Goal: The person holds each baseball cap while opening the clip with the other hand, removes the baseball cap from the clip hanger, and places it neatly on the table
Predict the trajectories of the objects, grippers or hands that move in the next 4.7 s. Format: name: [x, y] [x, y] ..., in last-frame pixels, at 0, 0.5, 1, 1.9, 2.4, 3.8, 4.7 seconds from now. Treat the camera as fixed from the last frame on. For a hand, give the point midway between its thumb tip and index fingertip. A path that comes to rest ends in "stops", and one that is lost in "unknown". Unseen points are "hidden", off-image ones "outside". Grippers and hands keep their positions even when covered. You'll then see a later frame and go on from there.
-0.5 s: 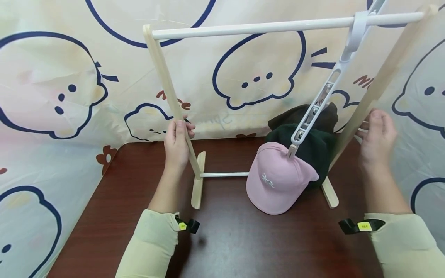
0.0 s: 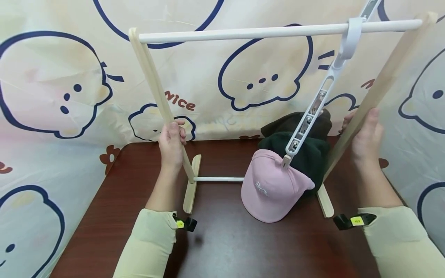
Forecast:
dark green NY baseball cap: [307, 156] [307, 157] [306, 156] [304, 154] [304, 152] [306, 151] [275, 134]
left hand: [176, 123] [177, 128] [177, 128] [178, 124] [180, 119] [183, 124] [222, 130]
right hand: [355, 111] [353, 113] [353, 117] [353, 116] [350, 116] [348, 116] [344, 119]

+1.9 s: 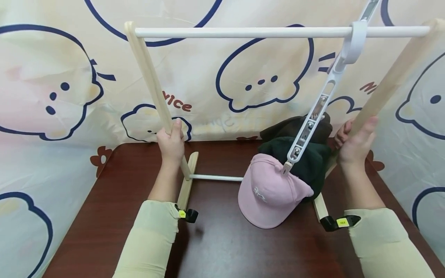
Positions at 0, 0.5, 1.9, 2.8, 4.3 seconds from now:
white clip hanger: [336, 74] [331, 73] [329, 71] [331, 71] [326, 73]
dark green NY baseball cap: [306, 161] [306, 158] [307, 156] [301, 144] [301, 144]
dark brown baseball cap: [291, 127] [290, 125] [293, 125] [310, 124] [310, 124]
left hand: [174, 127] [176, 121] [179, 126] [221, 134] [262, 143]
right hand: [355, 122] [351, 121] [349, 121] [345, 124] [293, 132]

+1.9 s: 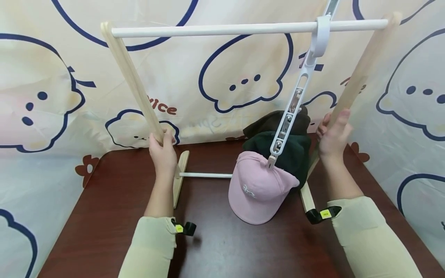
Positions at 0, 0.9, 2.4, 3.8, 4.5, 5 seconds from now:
pink baseball cap: [260, 186] [255, 184] [255, 184] [250, 186] stops
dark green NY baseball cap: [290, 153] [283, 141] stops
dark brown baseball cap: [274, 123] [288, 120] stops
left hand: [164, 130] [204, 136] [246, 142] [252, 155] [248, 154] [243, 154]
right hand: [329, 116] [326, 119] [274, 130] [259, 142] [254, 142] [247, 144]

